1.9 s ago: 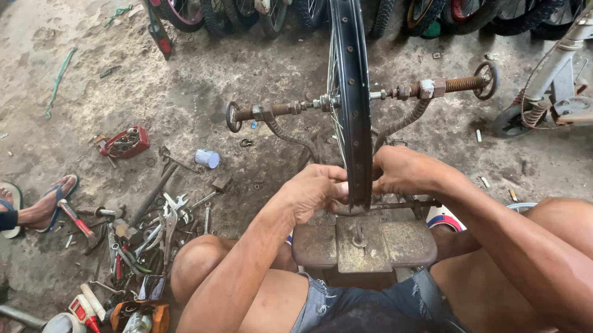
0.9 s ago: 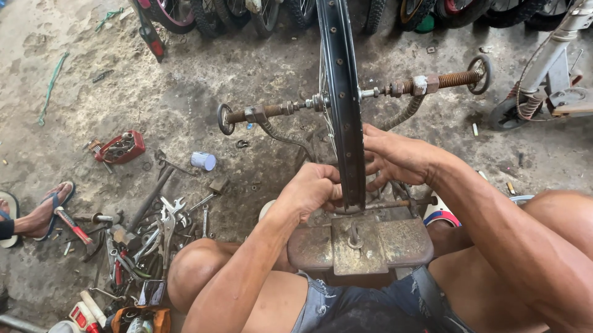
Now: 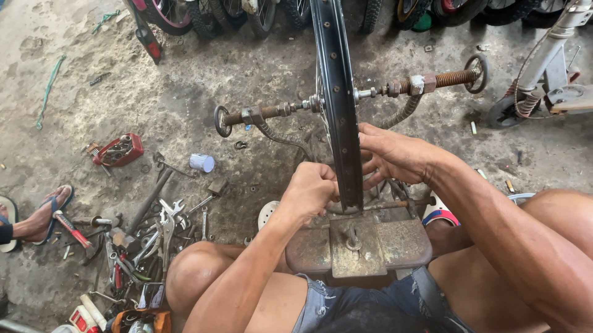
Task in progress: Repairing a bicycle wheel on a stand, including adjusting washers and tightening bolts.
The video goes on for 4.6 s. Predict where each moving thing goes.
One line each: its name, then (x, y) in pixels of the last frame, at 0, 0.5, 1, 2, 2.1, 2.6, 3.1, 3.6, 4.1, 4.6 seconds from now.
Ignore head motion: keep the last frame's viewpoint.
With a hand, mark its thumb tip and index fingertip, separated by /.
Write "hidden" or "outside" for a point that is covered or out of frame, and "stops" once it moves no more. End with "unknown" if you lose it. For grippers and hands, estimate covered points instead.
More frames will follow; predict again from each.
round metal spoke wrench: hidden hidden hidden hidden hidden (333, 170) (298, 145) (312, 160) (328, 178) (326, 173)
left hand: (341, 187)/(338, 192) (347, 182)/(342, 185) (343, 189)/(345, 191) (357, 179)/(342, 197) (357, 179)/(343, 195) (338, 166)/(332, 172) (300, 139)/(292, 145) (315, 156)/(309, 159) (328, 176)/(325, 175) (326, 169)/(321, 170)
right hand: (346, 136)/(339, 131) (347, 134)/(342, 131) (348, 136)/(340, 131) (349, 142)/(339, 131) (349, 140)/(339, 130) (350, 137)/(343, 131) (344, 157)/(345, 126) (360, 121)/(346, 123) (351, 149)/(340, 130) (352, 146)/(342, 133)

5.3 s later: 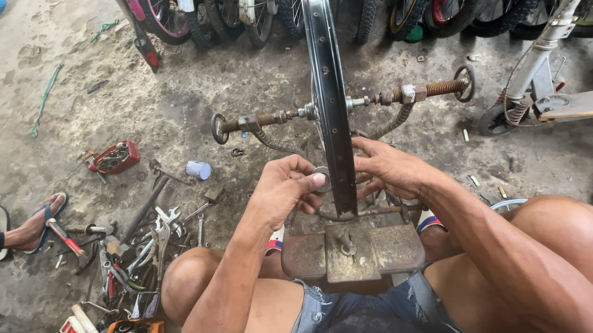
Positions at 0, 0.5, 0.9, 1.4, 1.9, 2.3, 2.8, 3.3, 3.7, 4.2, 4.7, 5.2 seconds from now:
round metal spoke wrench: (321, 179) (318, 175) (318, 174) (323, 187) (327, 191) (329, 195) (332, 199) (334, 204) (331, 192) (335, 187) (335, 181) (334, 187)
left hand: (321, 176)/(317, 176) (317, 172)/(314, 172) (317, 172)/(314, 172) (325, 184)/(322, 184) (337, 192)/(331, 194) (337, 197)/(334, 197) (335, 198)/(332, 195) (333, 201)/(335, 195) (329, 191)/(329, 185) (330, 185)/(329, 180) (330, 182)/(326, 175) (329, 187)/(330, 180)
right hand: (343, 158)/(334, 149) (345, 151)/(334, 149) (341, 152)/(334, 147) (341, 169)/(337, 149) (354, 158)/(347, 171) (355, 200)/(336, 183) (352, 199)/(338, 189) (351, 199)/(340, 192) (351, 198)/(338, 188) (348, 186)/(342, 185) (349, 179)/(341, 174) (341, 187)/(335, 184)

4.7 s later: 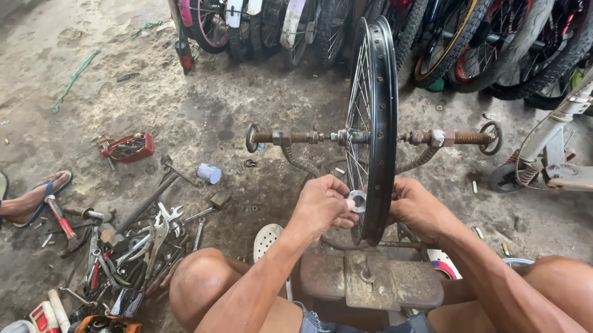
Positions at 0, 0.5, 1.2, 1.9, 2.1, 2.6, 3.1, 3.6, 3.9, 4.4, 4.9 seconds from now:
round metal spoke wrench: (357, 202) (356, 207) (355, 204) (354, 212) (354, 214) (354, 220) (354, 217) (355, 214) (355, 212) (355, 209) hidden
left hand: (351, 201)/(348, 195) (352, 206)/(353, 200) (349, 199)/(354, 192) (351, 210)/(350, 208) (352, 215)/(354, 212) (355, 214)/(351, 214) (349, 211)/(351, 208) (353, 210)/(348, 203) (351, 213)/(353, 204) (352, 206)/(358, 205) (354, 214)/(345, 233)
right hand: (370, 203)/(363, 196) (364, 208)/(357, 205) (369, 207)/(364, 202) (369, 219)/(364, 214) (367, 217)/(362, 214) (374, 224)/(368, 215) (371, 220)/(365, 218) (365, 219)/(373, 229) (366, 226)/(364, 227) (361, 219)/(368, 221) (383, 226)/(367, 223)

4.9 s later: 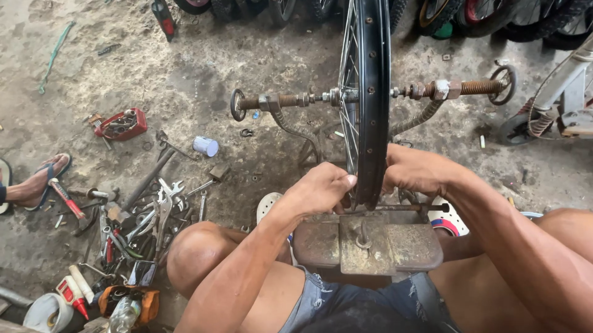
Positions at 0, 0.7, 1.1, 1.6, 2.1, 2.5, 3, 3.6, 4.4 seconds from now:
left hand: (355, 178)/(347, 199) (356, 182)/(353, 191) (358, 181)/(359, 182) (356, 182)/(360, 181) (359, 184)/(358, 187) (363, 183)/(350, 190) (358, 178)/(351, 184) (351, 183)/(356, 183) (351, 186)/(354, 187)
right hand: (386, 190)/(370, 188) (355, 187)/(366, 178) (362, 190)/(364, 184) (372, 130)/(365, 123) (368, 150)/(356, 121) (367, 148)/(357, 122) (371, 141)/(356, 130) (368, 141)/(358, 130) (368, 145)/(356, 127)

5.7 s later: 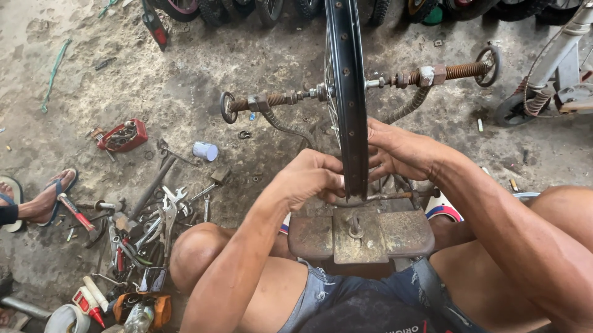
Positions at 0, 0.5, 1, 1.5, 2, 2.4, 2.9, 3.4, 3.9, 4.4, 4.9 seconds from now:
round metal spoke wrench: hidden hidden hidden hidden (326, 140) (319, 135) (324, 139) (336, 165) hidden hidden hidden
left hand: (343, 181)/(353, 180) (341, 177)/(347, 178) (360, 167)/(347, 182) (350, 169)/(341, 174) (325, 137)/(321, 140) (318, 133)/(312, 135) (323, 137)/(317, 140) (338, 161)/(330, 164) (346, 170)/(346, 170) (350, 169)/(347, 172) (345, 165)/(343, 167)
right hand: (356, 134)/(346, 117) (355, 138)/(343, 123) (354, 142)/(344, 125) (356, 135)/(344, 124) (358, 126)/(351, 127) (358, 145)/(359, 113) (364, 125)/(362, 116) (361, 129)/(347, 123) (358, 135)/(347, 119) (359, 132)/(350, 118) (364, 162)/(356, 120)

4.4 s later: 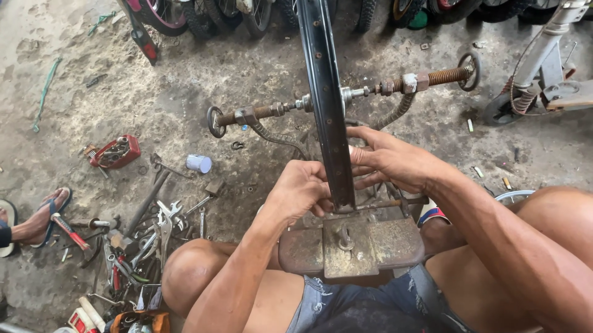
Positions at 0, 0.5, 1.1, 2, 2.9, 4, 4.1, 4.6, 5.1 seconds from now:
black spoked bicycle wheel: (326, 98) (326, 99) (323, 101) (325, 99) (333, 101) (342, 99) (338, 99) stops
left hand: (339, 185)/(336, 188) (333, 181)/(332, 183) (335, 180)/(340, 174) (342, 180)/(341, 181) (338, 186)/(343, 190) (335, 185)/(327, 159) (332, 186)/(325, 156) (329, 186)/(340, 130) (326, 180)/(327, 150)
right hand: (345, 149)/(337, 134) (351, 178)/(344, 135) (350, 169)/(344, 139) (352, 184)/(347, 165) (350, 189)/(340, 180) (339, 186)/(359, 188) (337, 193)/(353, 194) (347, 200)/(358, 202) (352, 193)/(347, 193)

